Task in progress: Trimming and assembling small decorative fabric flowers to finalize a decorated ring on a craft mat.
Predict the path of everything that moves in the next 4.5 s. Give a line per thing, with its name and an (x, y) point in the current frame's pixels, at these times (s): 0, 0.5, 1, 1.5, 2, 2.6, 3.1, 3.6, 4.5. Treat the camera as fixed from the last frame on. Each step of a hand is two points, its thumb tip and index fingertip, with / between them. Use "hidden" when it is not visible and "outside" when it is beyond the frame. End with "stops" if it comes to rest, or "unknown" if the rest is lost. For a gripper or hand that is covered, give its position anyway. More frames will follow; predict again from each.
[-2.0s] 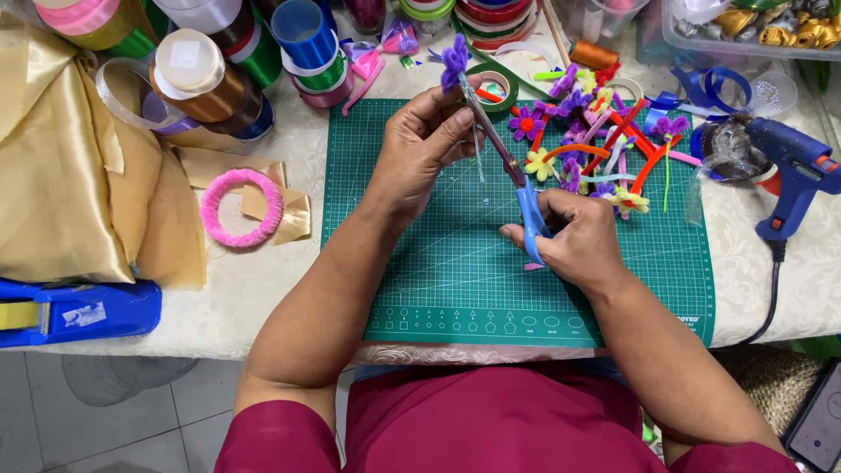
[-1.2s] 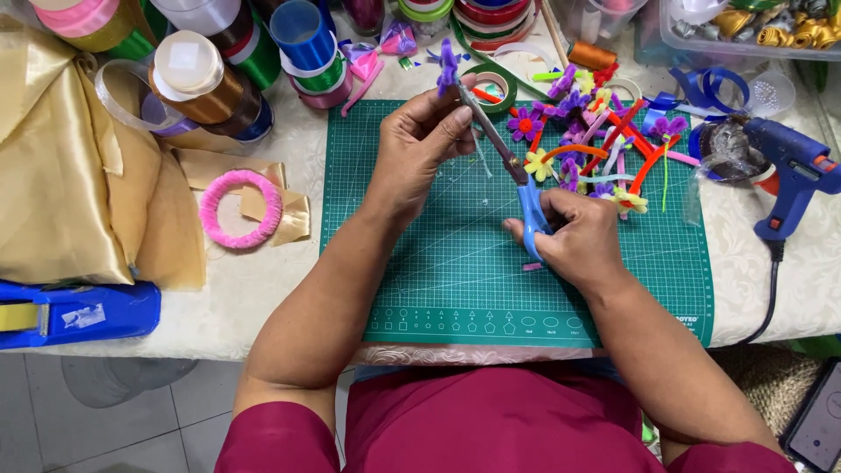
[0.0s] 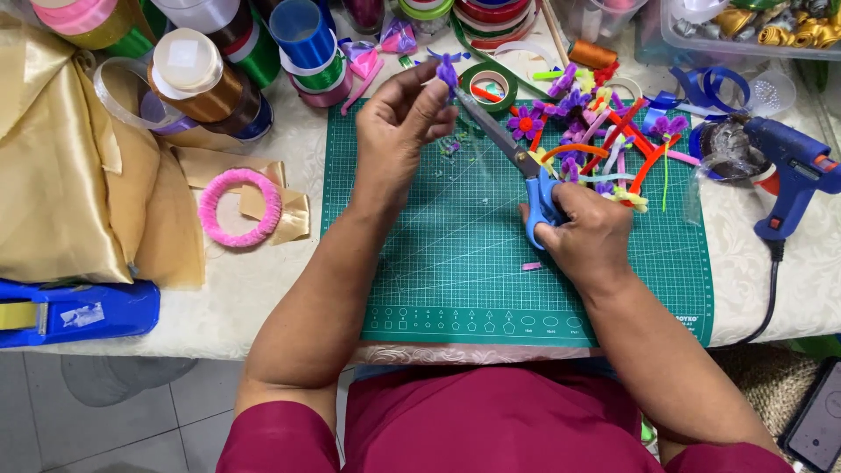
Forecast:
large blue-handled scissors: (526, 162) (525, 162) (524, 164) (512, 176) stops
left hand: (443, 89)/(438, 63) (439, 92)/(433, 105) (435, 90)/(432, 107) (433, 92)/(424, 78) (437, 98)/(428, 85) stops
right hand: (527, 206)/(557, 216) (553, 201)/(564, 212) (549, 206)/(563, 216) (502, 234)/(537, 234) (504, 230)/(541, 233) (503, 229)/(543, 234) (503, 226)/(546, 233) (505, 224)/(546, 234) (501, 231)/(540, 234)

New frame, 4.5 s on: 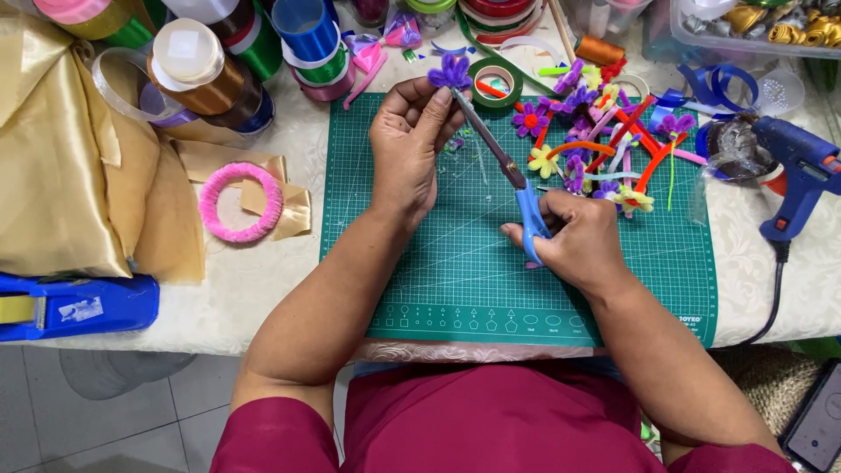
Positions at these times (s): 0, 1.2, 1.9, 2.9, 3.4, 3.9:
large blue-handled scissors: (514, 172) (519, 168) (528, 162) (514, 170) (516, 170) (524, 163)
violet pipe-cleaner flower with pale blue center: (451, 72) (438, 67) (438, 74) hidden hidden (397, 139)
left hand: (446, 96)/(435, 86) (437, 84)/(425, 80) (442, 87)/(432, 88) (384, 128)/(398, 124) (466, 118)/(444, 82) (406, 99)/(390, 61)
right hand: (505, 229)/(545, 233) (516, 212)/(557, 223) (549, 198)/(567, 217) (523, 209)/(550, 217) (526, 207)/(555, 212) (538, 199)/(567, 205)

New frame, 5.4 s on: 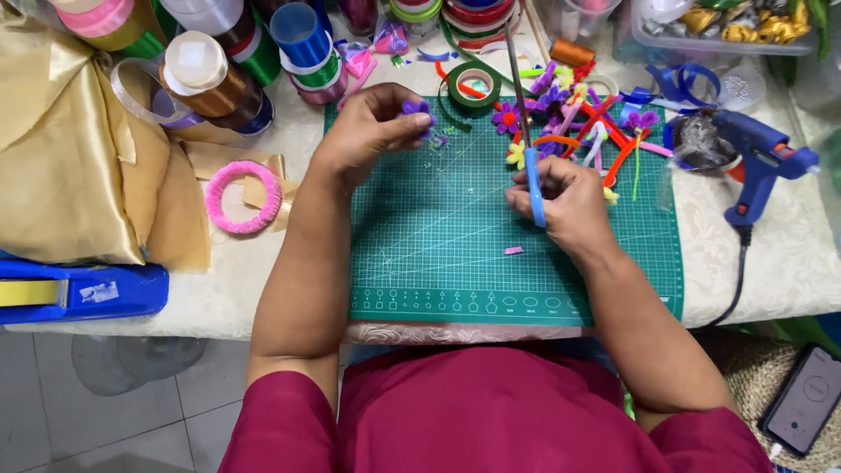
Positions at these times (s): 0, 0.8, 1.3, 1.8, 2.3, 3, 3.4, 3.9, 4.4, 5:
large blue-handled scissors: (528, 142) (547, 148) (535, 154) (527, 174) (529, 264) (526, 262) (519, 263) (517, 262) (516, 268) (519, 271)
violet pipe-cleaner flower with pale blue center: (417, 116) (453, 152) (467, 143) (447, 145) (452, 148) (454, 157) (439, 159) (439, 161) (427, 174) (420, 186)
left hand: (429, 120)/(422, 111) (464, 148)/(456, 137) (456, 177)/(468, 160) (474, 208)/(467, 190) (467, 218)/(462, 193) (474, 227)/(468, 199) (467, 224)/(462, 199) (466, 227)/(460, 203) (433, 204)/(435, 189) (433, 203)/(438, 200)
right hand: (505, 198)/(515, 184) (504, 221)/(512, 208) (489, 222)/(498, 211) (490, 239)/(503, 228) (521, 305)/(553, 307) (520, 298)/(554, 313) (517, 301)/(549, 310) (518, 295)/(553, 319) (520, 298)/(550, 313) (528, 296)/(560, 323)

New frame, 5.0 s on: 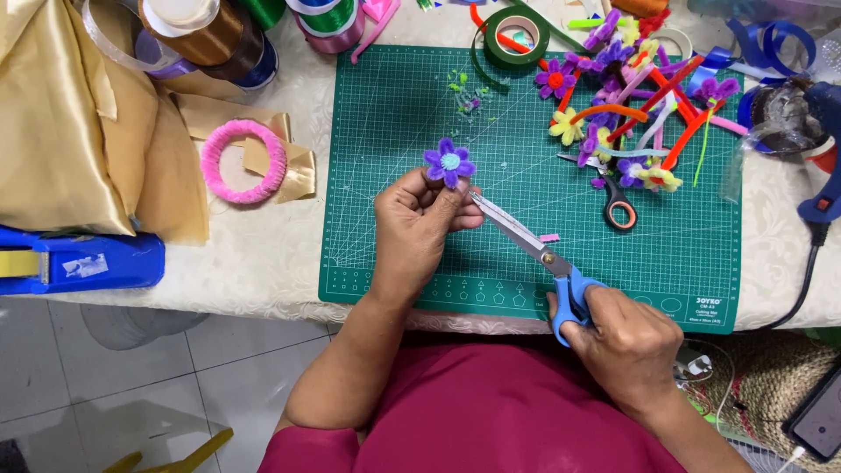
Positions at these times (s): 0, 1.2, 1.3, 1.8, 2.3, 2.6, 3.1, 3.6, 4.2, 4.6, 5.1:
large blue-handled scissors: (553, 261) (554, 257) (553, 256) (554, 256) (556, 252) (556, 252) (556, 251) (556, 249) (555, 249) (555, 248) (600, 229)
violet pipe-cleaner flower with pale blue center: (449, 162) (446, 162) (444, 164) (448, 164) (450, 165) (450, 163) (453, 165) (452, 166) (455, 168) (455, 168) (422, 172)
left hand: (464, 183)/(468, 179) (463, 181)/(466, 177) (462, 181)/(465, 177) (462, 184)/(464, 184) (464, 183)/(463, 191) (459, 179)/(462, 193) (462, 182)/(458, 194) (462, 182)/(456, 196) (464, 185)/(455, 197) (463, 183)/(460, 197) (455, 185)/(444, 179)
right hand: (561, 290)/(596, 323) (565, 283)/(603, 315) (569, 279)/(600, 314) (568, 279)/(603, 317) (590, 286)/(603, 310) (580, 276)/(604, 312) (579, 275)/(604, 308) (573, 274)/(605, 306) (579, 269)/(602, 305) (575, 281)/(602, 302) (603, 294)/(631, 277)

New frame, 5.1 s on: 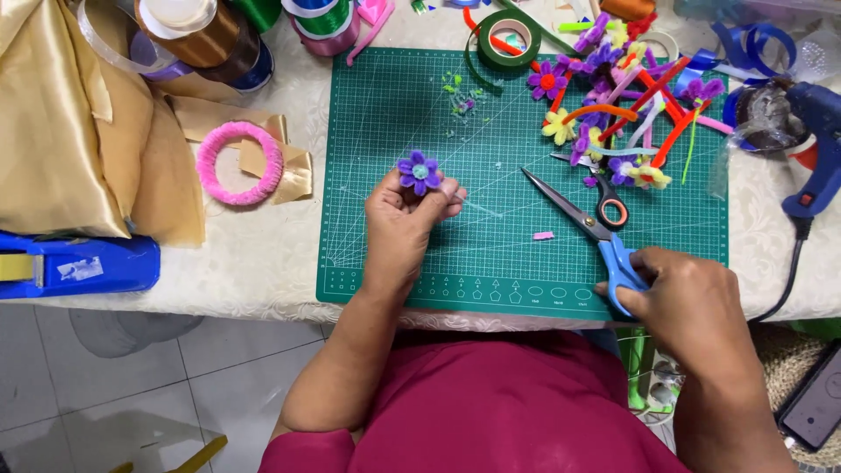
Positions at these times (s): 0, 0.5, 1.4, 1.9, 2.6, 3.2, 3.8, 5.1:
large blue-handled scissors: (594, 227) (580, 198) stops
violet pipe-cleaner flower with pale blue center: (419, 172) (471, 188) (510, 214) (491, 219) (610, 160) (728, 99) stops
magenta-purple pipe-cleaner flower with light blue stem: (582, 142) (582, 142) (582, 142) (582, 142) (582, 142) (582, 142) (582, 142) (386, 148)
left hand: (452, 185)/(442, 179) (488, 204)/(494, 204) (550, 249)/(547, 242) (542, 248)/(542, 250) (534, 250)/(506, 163) (474, 186)/(485, 216) (532, 226)/(536, 208) (417, 166)/(418, 150)
right hand: (598, 291)/(624, 274) (585, 254)/(588, 246) (549, 259)/(548, 261) (543, 266)/(543, 264) (605, 230)/(607, 224) (700, 165)/(725, 150) (615, 155)/(617, 157) (600, 262)/(618, 248)

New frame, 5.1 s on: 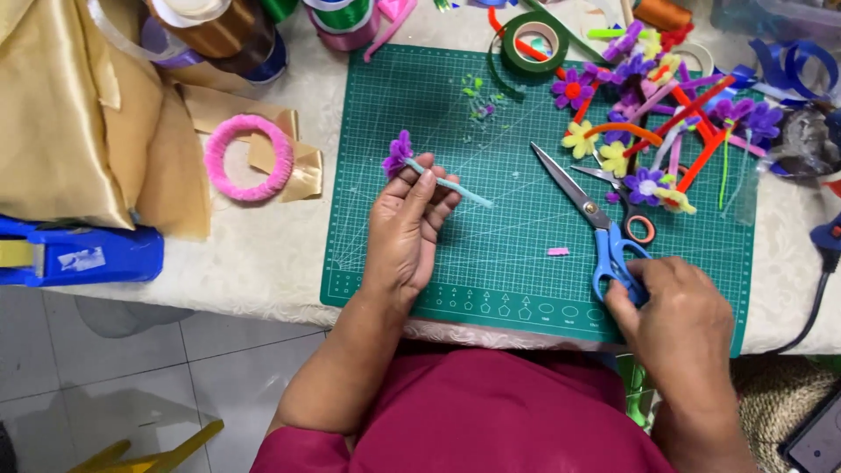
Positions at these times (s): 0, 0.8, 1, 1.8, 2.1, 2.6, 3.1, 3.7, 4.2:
large blue-handled scissors: (595, 213) (526, 252) (515, 246) stops
magenta-purple pipe-cleaner flower with light blue stem: (398, 152) (427, 41) (425, 54) (421, 56) stops
left hand: (430, 175)/(431, 158) (461, 99)/(457, 71) (457, 111)/(456, 81) (455, 114)/(451, 88) (460, 119)/(455, 89) (464, 128)/(461, 95) stops
right hand: (614, 284)/(633, 271) (555, 323)/(531, 317) (534, 320)/(526, 315) (515, 320)/(534, 315) (521, 321)/(539, 317) (528, 321)/(538, 317) (529, 319)/(537, 316) (524, 314)/(539, 317) (523, 316)/(536, 319)

